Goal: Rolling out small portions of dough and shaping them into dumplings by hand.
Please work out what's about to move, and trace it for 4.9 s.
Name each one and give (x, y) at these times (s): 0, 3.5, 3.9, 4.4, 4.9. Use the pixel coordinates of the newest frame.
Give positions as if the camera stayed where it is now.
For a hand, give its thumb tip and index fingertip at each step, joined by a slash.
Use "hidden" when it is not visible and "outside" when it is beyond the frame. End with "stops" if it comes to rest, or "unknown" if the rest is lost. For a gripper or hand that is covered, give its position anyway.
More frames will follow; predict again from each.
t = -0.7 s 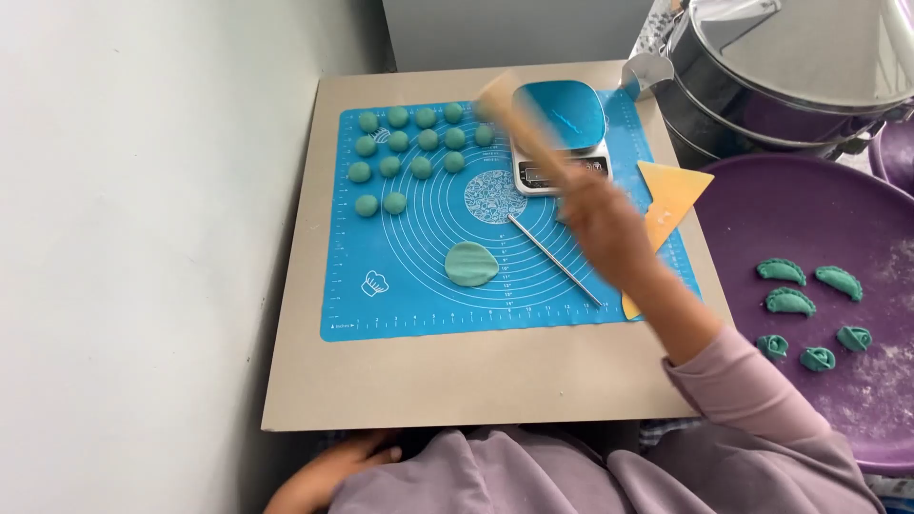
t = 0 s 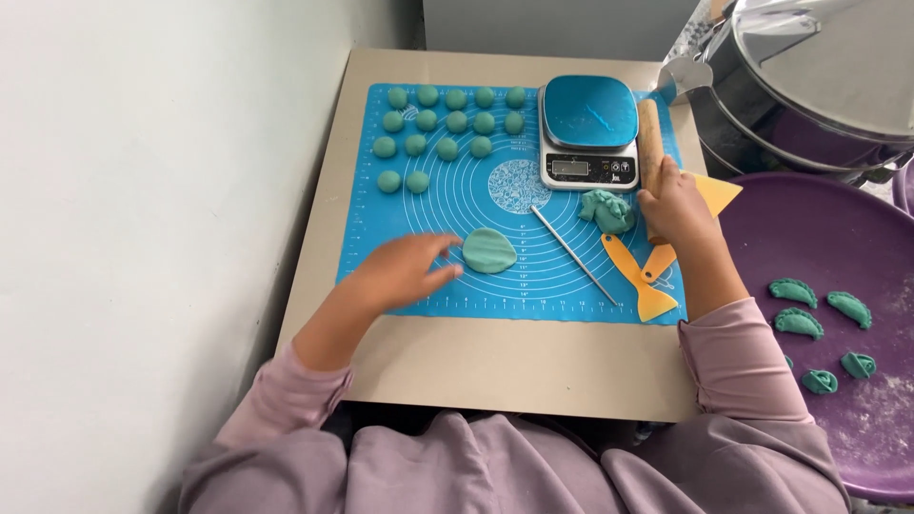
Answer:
left hand: (458, 269)/(459, 243) (500, 251)/(501, 226) (508, 253)/(504, 238) (498, 240)/(494, 217) (500, 244)/(494, 250)

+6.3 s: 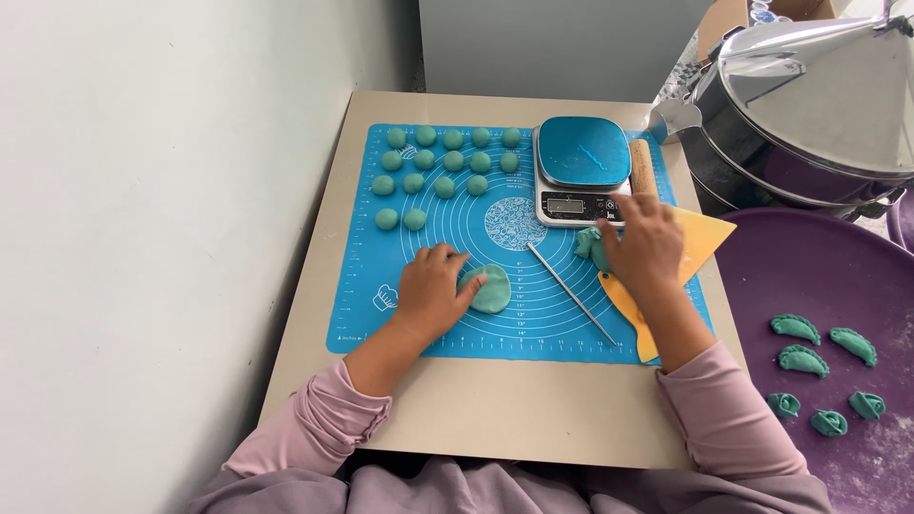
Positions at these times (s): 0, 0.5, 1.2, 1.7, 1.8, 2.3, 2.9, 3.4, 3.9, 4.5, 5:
wooden rolling pin: (648, 203) (650, 208) (613, 174) (495, 315) (493, 320) (500, 322) (477, 243) (493, 323) (504, 289) (495, 313) (500, 286)
flat green dough disc: (487, 288) (491, 288) (507, 311) (501, 301) stops
thin metal rod: (571, 294) (571, 294) (571, 294) (571, 294) (571, 294) (567, 285) (576, 275) stops
left hand: (479, 277)/(466, 256) (493, 279)/(499, 256) (509, 286)/(517, 278) (444, 260)/(436, 239) (473, 287)/(458, 256) (493, 334)/(487, 292) (458, 278)/(462, 272) (500, 333)/(499, 298) (507, 264)/(482, 216) (518, 315)/(497, 255) (512, 259)/(484, 213)
right hand: (598, 222)/(610, 198) (639, 231)/(661, 186) (604, 219)/(633, 168) (523, 328)/(495, 296) (521, 332)/(493, 302) (542, 322)/(550, 278) (664, 227)/(666, 210) (526, 299)/(527, 263) (504, 248)/(501, 207) (513, 295)/(515, 250) (505, 247)/(509, 201)

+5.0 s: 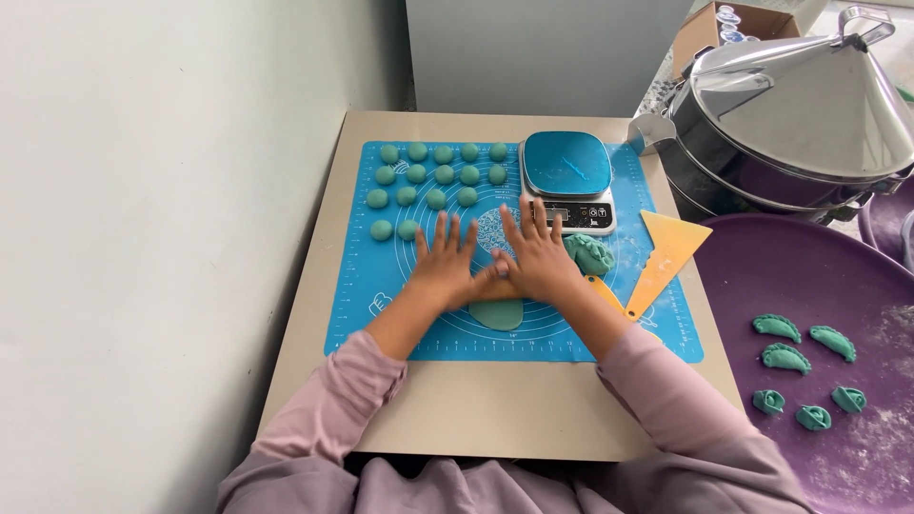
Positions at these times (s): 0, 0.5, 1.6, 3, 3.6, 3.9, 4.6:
wooden rolling pin: (493, 288) (502, 323) (589, 232) (499, 308) (504, 289) (505, 314) (652, 218)
left hand: (504, 263)/(475, 222) (463, 260)/(466, 244) (481, 278)/(483, 252) (500, 282)/(481, 236) (501, 245)/(474, 203) (498, 307)/(487, 253) (493, 301)/(499, 269)
right hand: (497, 254)/(499, 210) (531, 304)/(519, 298) (589, 268)/(611, 230) (499, 311)/(503, 269) (499, 268)/(512, 227) (498, 327)/(502, 281) (633, 245)/(673, 205)

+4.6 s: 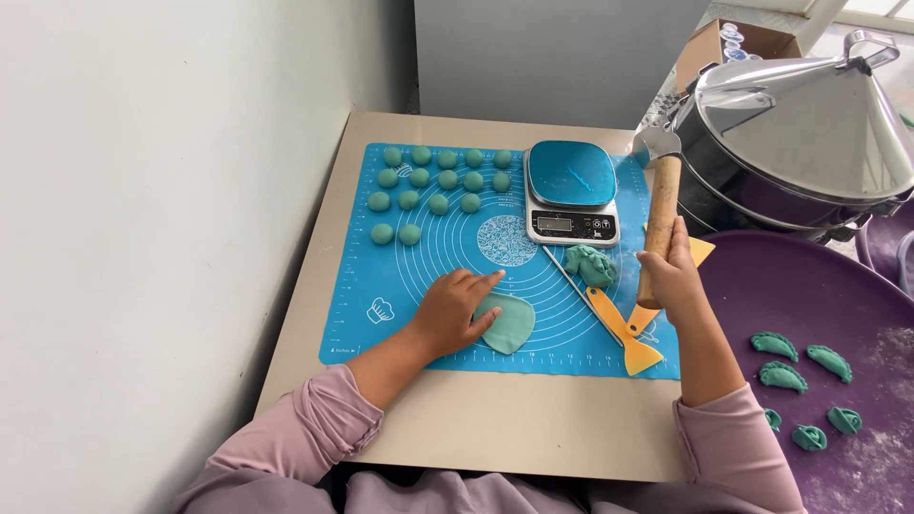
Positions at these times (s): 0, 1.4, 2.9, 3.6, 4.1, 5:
wooden rolling pin: (660, 231) (633, 234) stops
flat green dough disc: (504, 323) (506, 328) (516, 319) (505, 306) stops
left hand: (495, 309)/(503, 277) (510, 306)/(517, 302) (511, 302)/(526, 299) (506, 300)/(510, 291) (471, 280)/(462, 252) (498, 283)/(497, 285)
right hand: (638, 258)/(680, 219) (513, 322)/(509, 300) (532, 295)/(525, 283) (523, 300)/(519, 277) (608, 240)/(610, 230) (514, 294)/(511, 281)

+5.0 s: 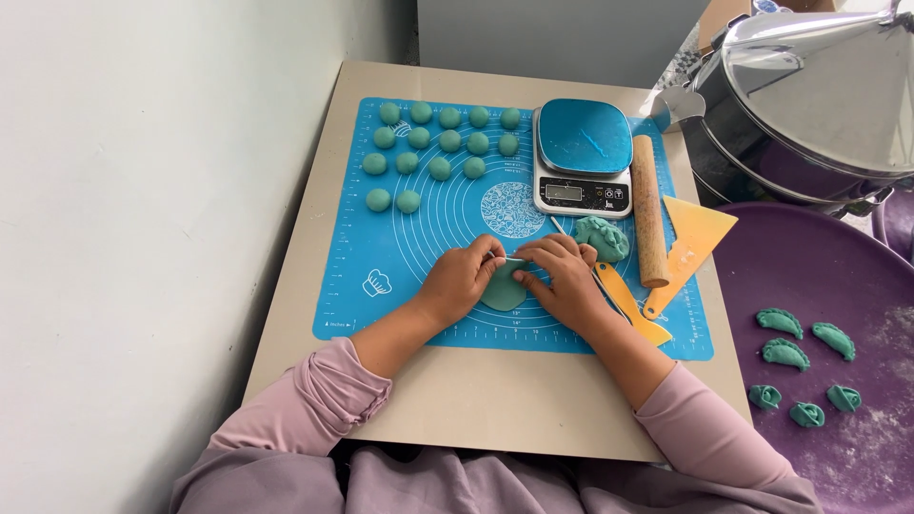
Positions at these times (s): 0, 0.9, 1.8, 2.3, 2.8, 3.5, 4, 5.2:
left hand: (503, 257)/(501, 259) (489, 272)/(492, 244) (485, 263)/(491, 241) stops
right hand: (519, 269)/(516, 255) (607, 253)/(620, 231) (605, 242)/(603, 233) (619, 249)/(606, 244) (627, 253)/(608, 253) (611, 258)/(604, 249) (617, 253)/(614, 235) (618, 265)/(610, 253)

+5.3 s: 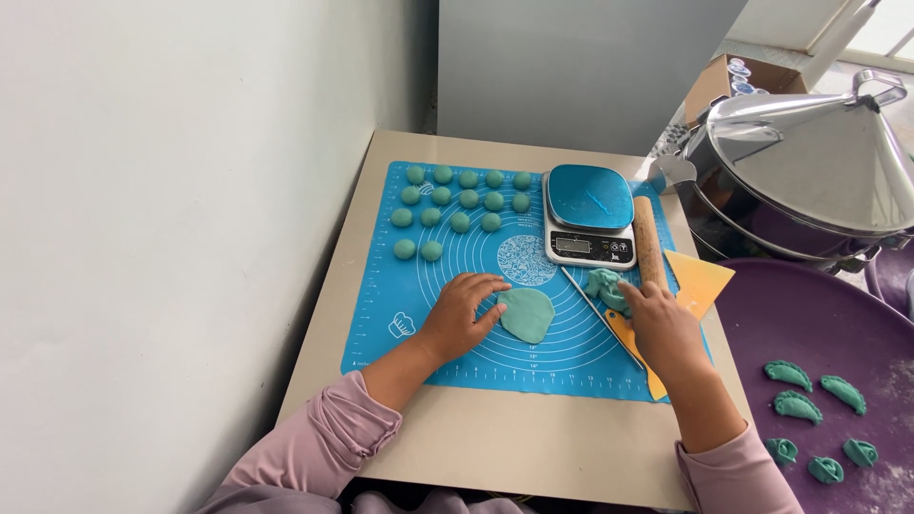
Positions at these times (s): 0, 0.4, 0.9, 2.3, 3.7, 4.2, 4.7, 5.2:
right hand: (624, 317)/(621, 296) (622, 307)/(624, 296) (616, 304)/(621, 298) (638, 322)/(638, 311) (646, 327)/(652, 315) (629, 286)/(636, 279) (627, 307)/(624, 302) (637, 304)/(627, 302)

